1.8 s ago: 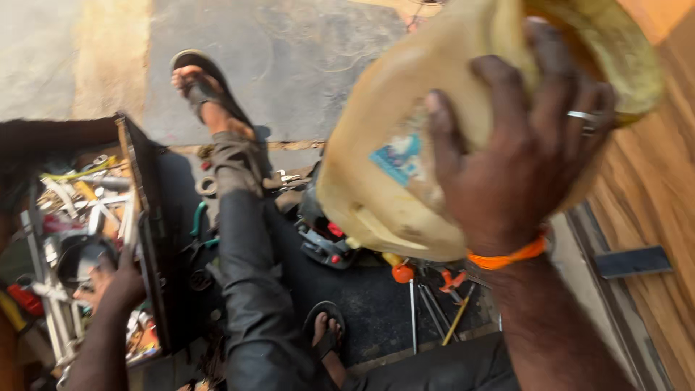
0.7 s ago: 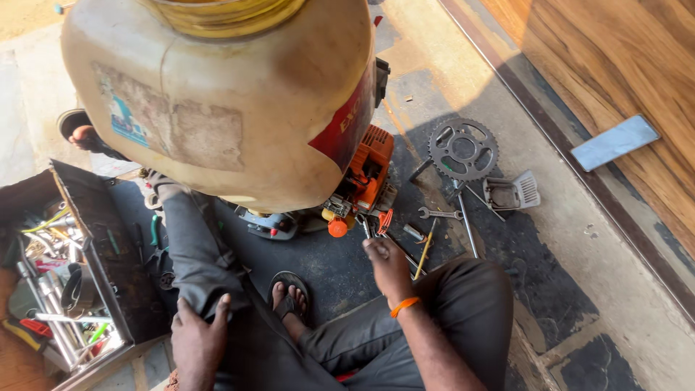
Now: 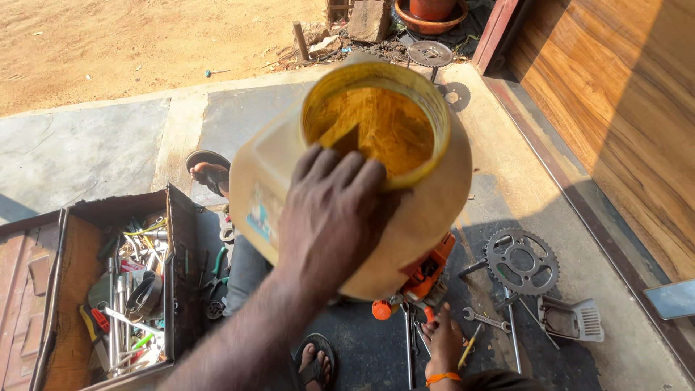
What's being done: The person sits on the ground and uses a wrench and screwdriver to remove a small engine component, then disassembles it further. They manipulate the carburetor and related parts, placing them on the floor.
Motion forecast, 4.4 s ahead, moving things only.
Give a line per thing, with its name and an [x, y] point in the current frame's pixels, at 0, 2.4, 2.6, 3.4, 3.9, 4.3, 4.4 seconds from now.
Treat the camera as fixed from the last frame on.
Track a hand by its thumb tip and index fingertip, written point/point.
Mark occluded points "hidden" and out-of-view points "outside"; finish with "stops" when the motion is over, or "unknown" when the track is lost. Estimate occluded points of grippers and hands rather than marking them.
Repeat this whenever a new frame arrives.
slim steel combination wrench: hidden hidden hidden [438, 349] [437, 343] [442, 330] [442, 336]
left hand: [398, 197]/[372, 186] [348, 172]/[307, 148] [289, 158]/[264, 130] [291, 350]/[269, 333] [269, 364]/[222, 345] [368, 298]/[334, 261] [370, 291]/[341, 255]
right hand: [440, 306]/[433, 312] [414, 314]/[415, 314] [382, 322]/[385, 319] [447, 337]/[454, 338] [428, 345]/[430, 349] [446, 328]/[444, 323] [450, 332]/[445, 327]

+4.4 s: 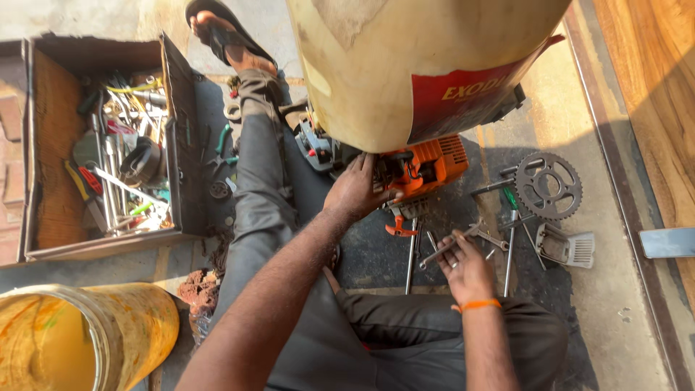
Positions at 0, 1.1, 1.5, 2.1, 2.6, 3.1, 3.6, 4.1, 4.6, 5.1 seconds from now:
slim steel combination wrench: [450, 244] [406, 226] [397, 235] [378, 249] [371, 250] [384, 238] [400, 228] [409, 226] [409, 229] [392, 226]
left hand: [396, 188]/[369, 147] [393, 203]/[385, 200] [389, 203]/[383, 202] [363, 224]/[359, 216] [352, 236]/[347, 224] [368, 222]/[361, 214] [388, 206]/[380, 205] [395, 196]/[392, 196] [393, 196]/[392, 192] [394, 195]/[391, 190]
right hand: [459, 242]/[454, 237] [401, 227]/[404, 226] [489, 241]/[492, 234] [630, 292]/[692, 271] [622, 286]/[688, 254] [619, 289]/[686, 270] [546, 325]/[541, 326] [483, 290]/[492, 275] [412, 253]/[417, 246] [391, 239]/[394, 244]

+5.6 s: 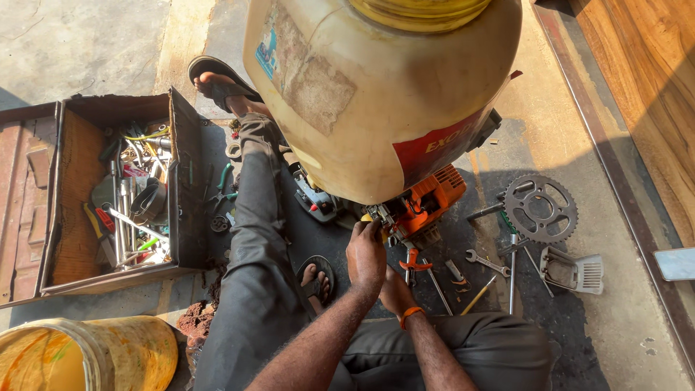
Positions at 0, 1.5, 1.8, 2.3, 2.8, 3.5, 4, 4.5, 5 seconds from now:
slim steel combination wrench: [383, 258] [386, 216] [381, 222] [375, 269] [385, 266] [380, 262] [383, 261] [386, 264] [406, 239]
left hand: [378, 231]/[379, 219] [369, 259]/[366, 252] [367, 247]/[371, 249] [352, 234]/[358, 233] [375, 234]/[365, 223] [378, 230]/[377, 222] [376, 230]/[374, 226] [380, 228]/[374, 227] [378, 218]/[380, 221]
right hand: [373, 270]/[373, 265] [376, 204]/[383, 199] [379, 216]/[381, 213] [395, 286]/[396, 273] [389, 283]/[388, 285] [373, 278]/[381, 268] [374, 267]/[383, 256] [375, 269]/[379, 258] [456, 252]/[414, 230]

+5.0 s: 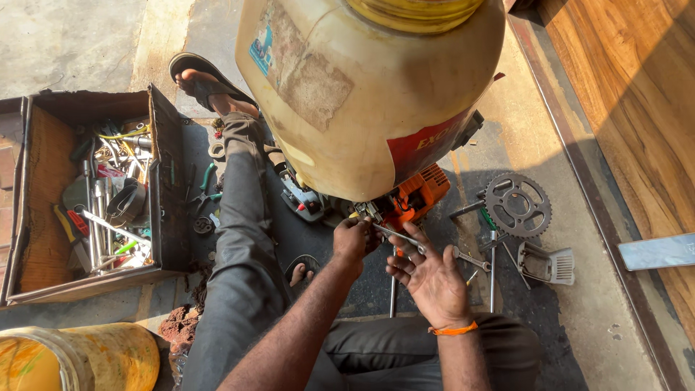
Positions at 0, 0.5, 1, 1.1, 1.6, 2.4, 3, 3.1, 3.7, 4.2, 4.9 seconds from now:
slim steel combination wrench: [399, 236] [372, 229] [376, 255] [376, 253] [373, 249] [384, 273] [369, 280] [371, 280] [375, 277] [373, 282] [364, 293]
right hand: [447, 246]/[405, 226] [393, 238]/[383, 237] [379, 279]/[388, 267] [379, 274]/[387, 260] [365, 256]/[366, 252] [380, 280]/[377, 272] [381, 289]/[370, 274] [382, 288]/[372, 274] [386, 287]/[379, 278] [384, 293]/[379, 282] [373, 300]/[366, 293]

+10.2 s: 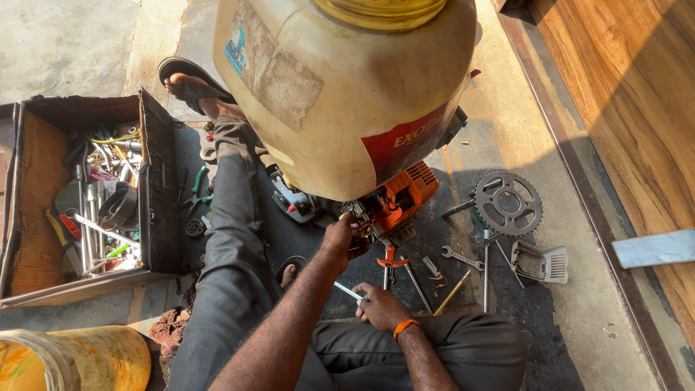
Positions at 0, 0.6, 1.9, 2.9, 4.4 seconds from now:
slim steel combination wrench: [353, 293] [354, 293] [355, 295] [355, 297] [335, 319]
left hand: [351, 215]/[357, 227] [350, 214]/[360, 228] [352, 214]/[359, 226] [345, 250]/[340, 254] [320, 262]/[308, 269]
right hand: [360, 300]/[355, 293] [361, 300]/[354, 293] [363, 302]/[357, 293] [365, 305]/[362, 294] [347, 326]/[354, 321]

